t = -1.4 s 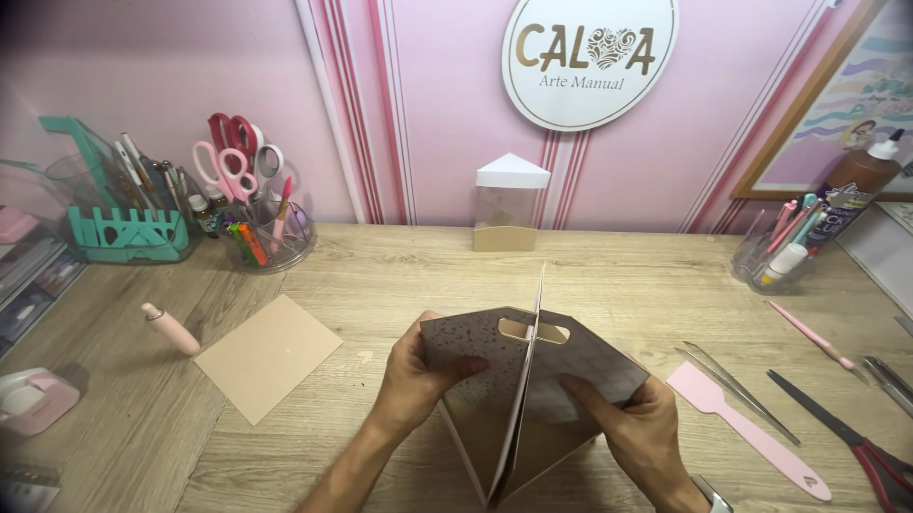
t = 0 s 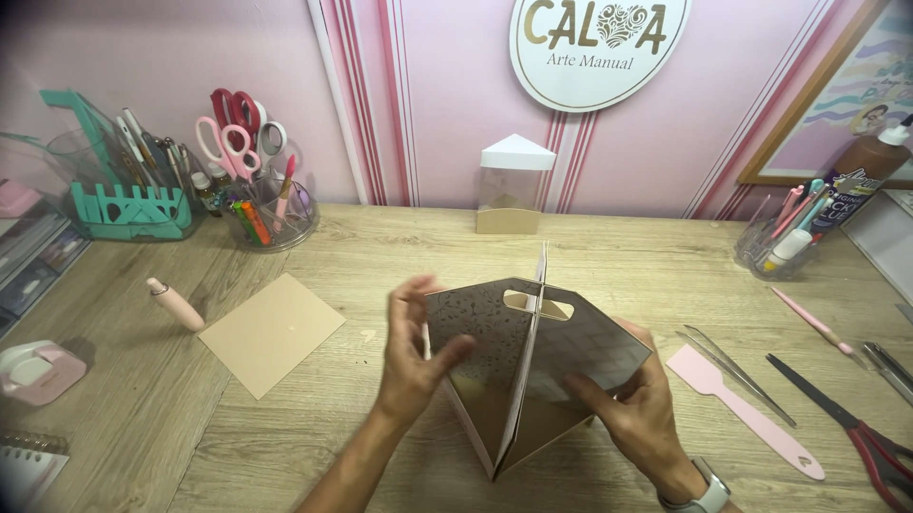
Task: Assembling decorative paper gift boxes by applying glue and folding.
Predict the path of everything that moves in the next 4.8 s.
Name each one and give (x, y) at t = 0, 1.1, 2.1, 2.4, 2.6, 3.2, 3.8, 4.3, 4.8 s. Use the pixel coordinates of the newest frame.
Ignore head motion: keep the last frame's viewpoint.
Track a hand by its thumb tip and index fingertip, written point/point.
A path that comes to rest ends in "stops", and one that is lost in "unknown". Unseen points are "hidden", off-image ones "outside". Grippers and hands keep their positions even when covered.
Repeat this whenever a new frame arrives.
speckled triangular paper box section: (478, 368) (441, 373) (438, 288) (445, 285) (459, 294) (458, 293) (455, 291) (454, 279) (453, 278)
lattice-patterned triangular paper box section: (571, 373) (538, 369) (520, 274) (526, 274) (539, 277) (545, 276) (546, 272) (544, 264) (544, 260)
pair of kraft paper box sections: (544, 264) hidden hidden hidden hidden (500, 188) stops
left hand: (470, 338)/(430, 277) (468, 290)/(506, 324) (454, 202)/(485, 230) (482, 218)/(495, 236) (490, 228)/(513, 243) (449, 362)/(394, 262) (449, 348)/(382, 256) (496, 364)/(488, 345) (500, 360)/(490, 349)
right hand: (569, 381)/(600, 325) (676, 282)/(635, 265) (529, 346)/(533, 329) (608, 318)/(606, 304) (613, 312)/(609, 288) (544, 352)/(558, 275) (537, 348)/(582, 258) (509, 359)/(512, 340) (504, 359)/(510, 349)

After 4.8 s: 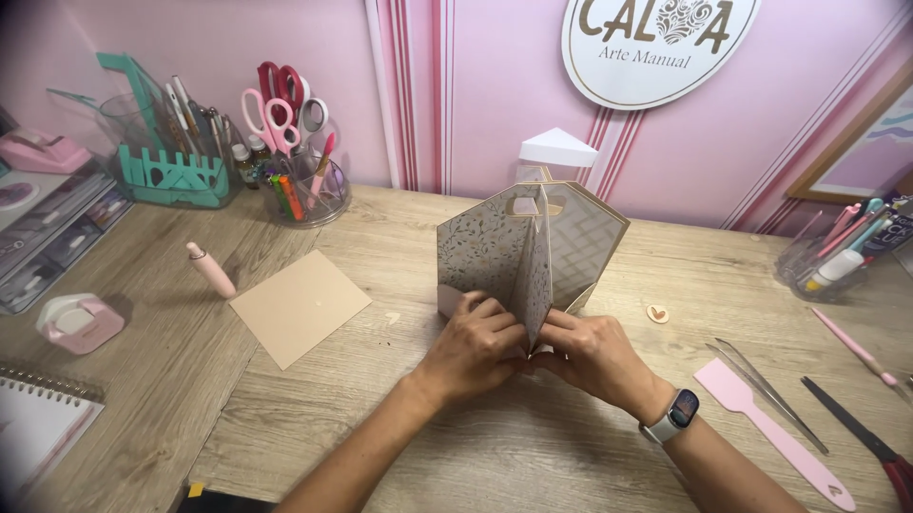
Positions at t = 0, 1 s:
speckled triangular paper box section: (485, 271) (462, 328)
lattice-patterned triangular paper box section: (581, 261) (610, 310)
left hand: (525, 359)/(517, 346) (517, 448)/(487, 425)
right hand: (530, 358)/(538, 348) (604, 384)/(607, 364)

